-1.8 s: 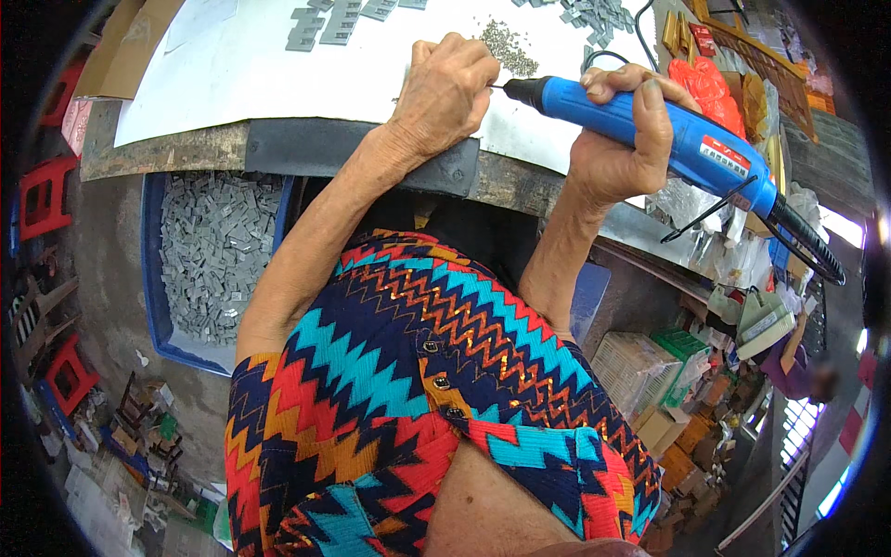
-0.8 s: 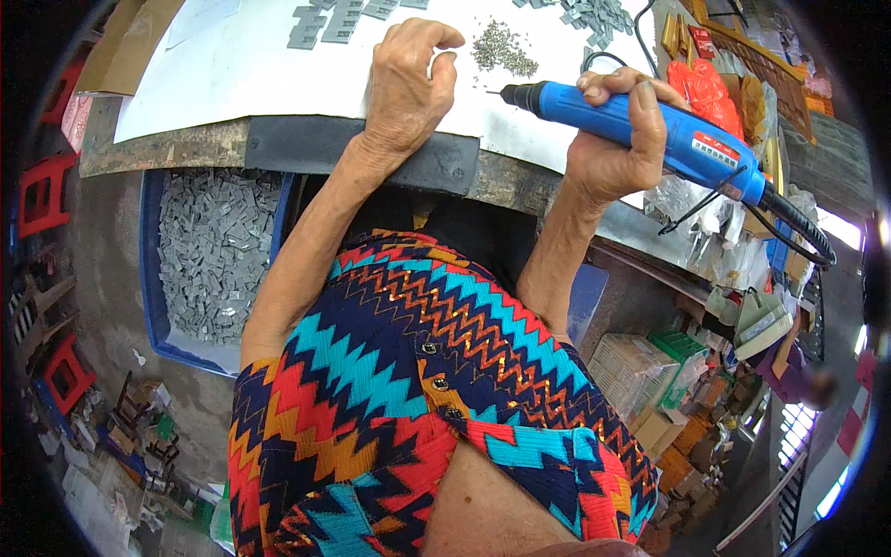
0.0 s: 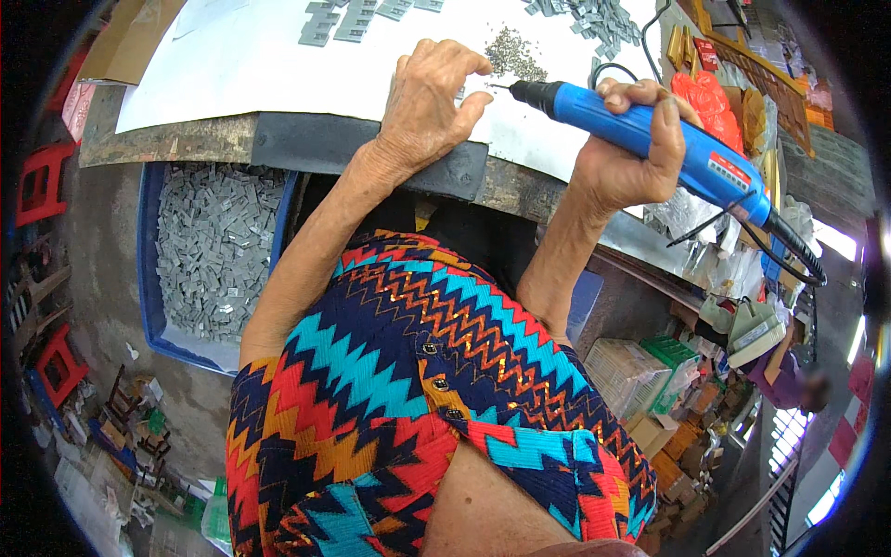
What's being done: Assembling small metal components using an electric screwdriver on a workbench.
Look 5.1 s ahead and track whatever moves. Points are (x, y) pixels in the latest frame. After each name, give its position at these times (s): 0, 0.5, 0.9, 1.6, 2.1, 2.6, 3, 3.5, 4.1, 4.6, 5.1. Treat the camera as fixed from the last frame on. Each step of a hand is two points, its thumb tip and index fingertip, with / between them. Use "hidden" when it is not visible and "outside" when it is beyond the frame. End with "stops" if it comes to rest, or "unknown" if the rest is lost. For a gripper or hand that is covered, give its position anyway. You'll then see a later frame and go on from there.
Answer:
blue electric screwdriver: (665, 143) (673, 151) (672, 151) (666, 149) (664, 148) (663, 151) (664, 147) (660, 139) (639, 105) (630, 92) (623, 86)
left hand: (481, 92)/(483, 73) (488, 96)/(479, 82) (479, 93)/(482, 84) (472, 95)/(479, 85) (476, 95)/(480, 86) (478, 95)/(483, 88) (470, 96)/(477, 84) (440, 90)/(448, 73) (443, 94)/(446, 83) stops
right hand: (666, 112)/(673, 97) (687, 130)/(688, 110) (683, 128)/(686, 108) (674, 124)/(679, 106) (662, 117)/(678, 102) (646, 106)/(664, 95) (660, 112)/(670, 99) (656, 104)/(662, 89) (607, 57)/(622, 46) (590, 45)/(605, 34) (576, 40)/(591, 29)

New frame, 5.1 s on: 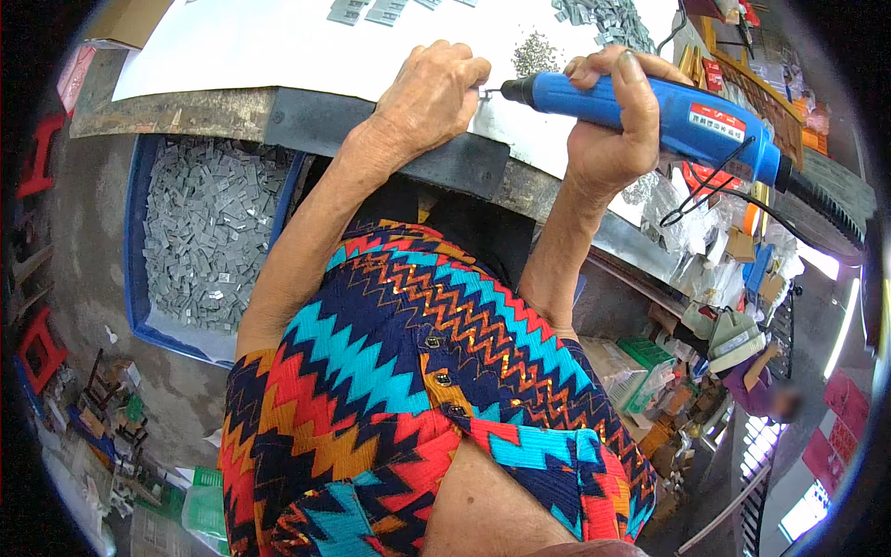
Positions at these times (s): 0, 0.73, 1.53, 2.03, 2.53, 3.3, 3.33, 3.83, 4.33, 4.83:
blue electric screwdriver: (659, 113) (659, 113) (662, 115) (657, 112) (655, 115) (646, 100) (645, 99) (626, 59) (650, 141) (634, 210)
left hand: (470, 91)/(474, 80) (471, 93)/(471, 84) (467, 95)/(467, 86) (470, 95)/(472, 87) (469, 96)/(470, 86) (471, 95)/(471, 86) (471, 95)/(471, 86) (472, 95)/(477, 83) (481, 101)/(482, 88) (481, 107)/(481, 97)
right hand: (623, 63)/(636, 54) (613, 63)/(624, 57) (611, 67)/(621, 60) (599, 60)/(612, 52) (598, 64)/(611, 55) (576, 55)/(578, 48) (574, 53)/(575, 47) (533, 42)/(529, 38) (579, 100)/(608, 72) (563, 164)/(606, 134)

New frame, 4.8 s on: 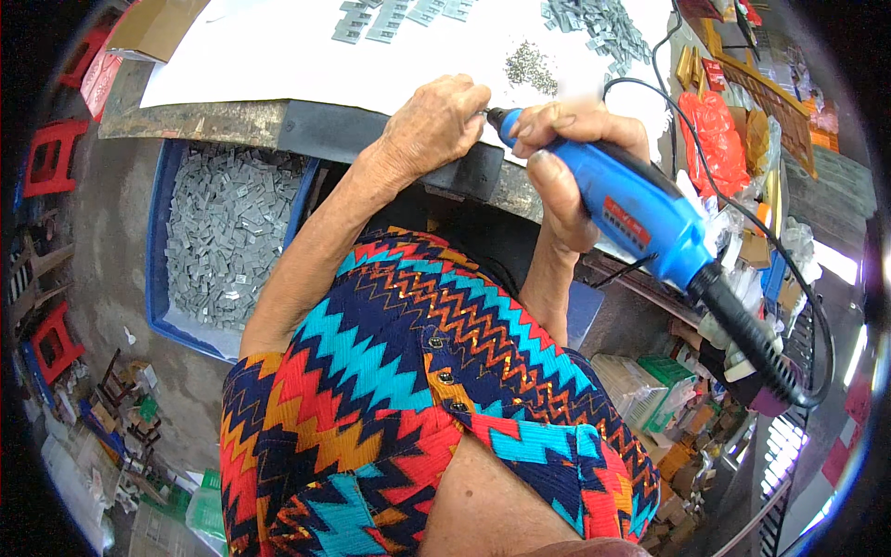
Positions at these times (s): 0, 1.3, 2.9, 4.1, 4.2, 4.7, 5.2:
blue electric screwdriver: (610, 191) (656, 144) (667, 166) (670, 174) (673, 175) (671, 182) (665, 178)
batch of lined-up grey metal plates: (370, 21) (370, 21) (370, 21) (370, 21) (370, 21) (396, 0) (453, 13)
left hand: (476, 116)/(476, 107) (246, 211)/(247, 205) (474, 126)/(470, 117) (479, 134)/(482, 118) (471, 130)/(476, 112) (403, 17)/outside (439, 47)/(436, 2)
right hand: (536, 153)/(573, 120) (637, 112)/(643, 90) (685, 152)/(675, 120) (668, 159)/(679, 121) (673, 162)/(685, 124) (666, 169)/(672, 132) (652, 157)/(666, 130)

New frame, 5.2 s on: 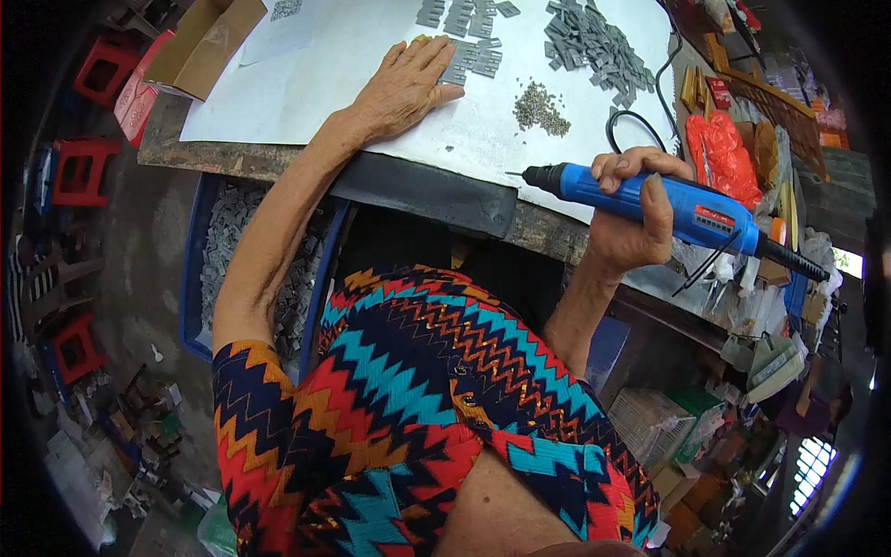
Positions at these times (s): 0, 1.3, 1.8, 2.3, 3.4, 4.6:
blue electric screwdriver: (663, 206) (660, 202) (659, 201) (660, 206) (644, 153) (621, 120)
small grey metal plate: hidden (446, 140) (446, 140) (466, 141) (503, 163) (507, 161)
batch of lined-up grey metal plates: (465, 60) (459, 104) stops
left hand: (455, 93)/(449, 48) (424, 132)/(422, 121) (437, 144)/(434, 134) (453, 145)/(458, 133) (497, 158)/(500, 150) (500, 159)/(499, 148)
right hand: (649, 187)/(661, 159) (657, 188)/(657, 155) (654, 186)/(653, 155) (653, 186)/(658, 160) (610, 123)/(611, 102) (553, 94)/(574, 82)

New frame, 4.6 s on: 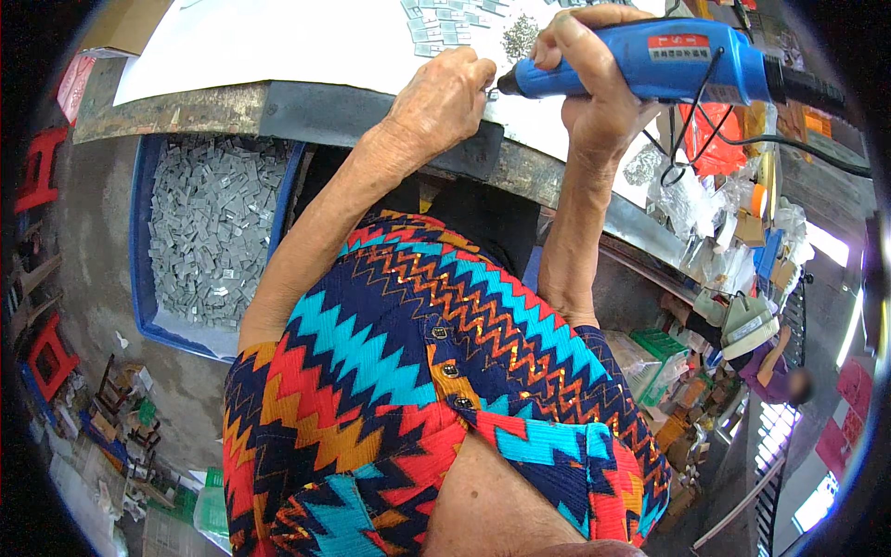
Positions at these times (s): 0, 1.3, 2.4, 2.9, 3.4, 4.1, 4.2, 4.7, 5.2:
blue electric screwdriver: (643, 61) (646, 109) (681, 191) (660, 123) (688, 167) (688, 177) stops
small grey metal plate: (490, 93) (486, 94) (452, 92) hidden hidden hidden hidden hidden hidden
left hand: (478, 92)/(477, 80) (481, 93)/(478, 80) (437, 94)/(439, 79) (224, 217)/(223, 211) (475, 112)/(469, 78) (502, 98)/(495, 90) (501, 99)/(493, 91) (497, 102)/(488, 93) (500, 105)/(495, 95)
right hand: (566, 21)/(588, 12) (566, 80)/(589, 44) (643, 160)/(674, 123) (622, 81)/(639, 62) (702, 152)/(714, 126) (704, 167)/(713, 138) (702, 166)/(713, 138) (698, 161)/(710, 138) (693, 158)/(707, 135)

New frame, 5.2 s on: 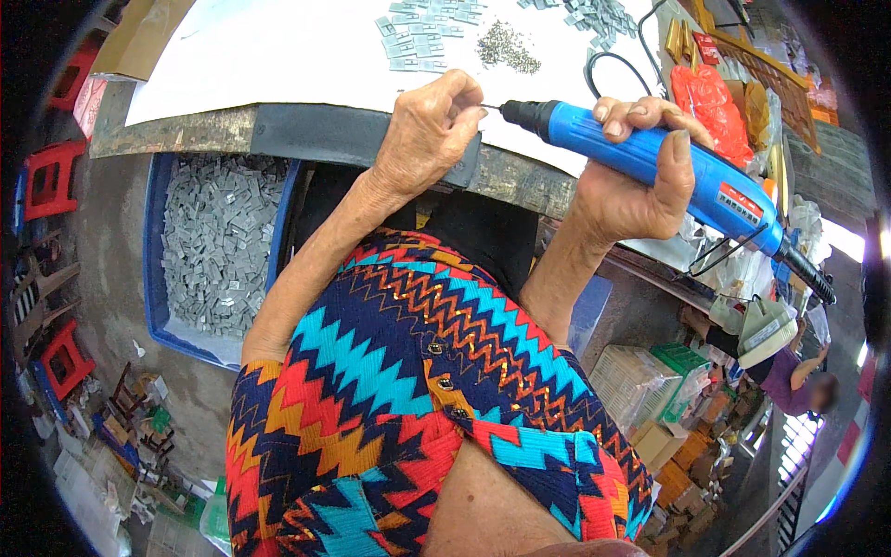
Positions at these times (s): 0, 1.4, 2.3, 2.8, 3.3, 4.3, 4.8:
blue electric screwdriver: (671, 166) (674, 169) (621, 44) (611, 38) (600, 28) (594, 79) (622, 140)
small grey metal plate: (432, 64) (443, 72) (459, 97) (467, 96) stops
left hand: (482, 112)/(476, 103) (437, 75)/(443, 64) (457, 100)/(457, 88) (461, 97)/(462, 86) stops
right hand: (676, 142)/(689, 115) (671, 146)/(684, 119) (561, 16)/(559, 4) (537, 10)/(545, 2) (522, 1)/outside (505, 65)/(517, 35) (553, 108)/(578, 67)

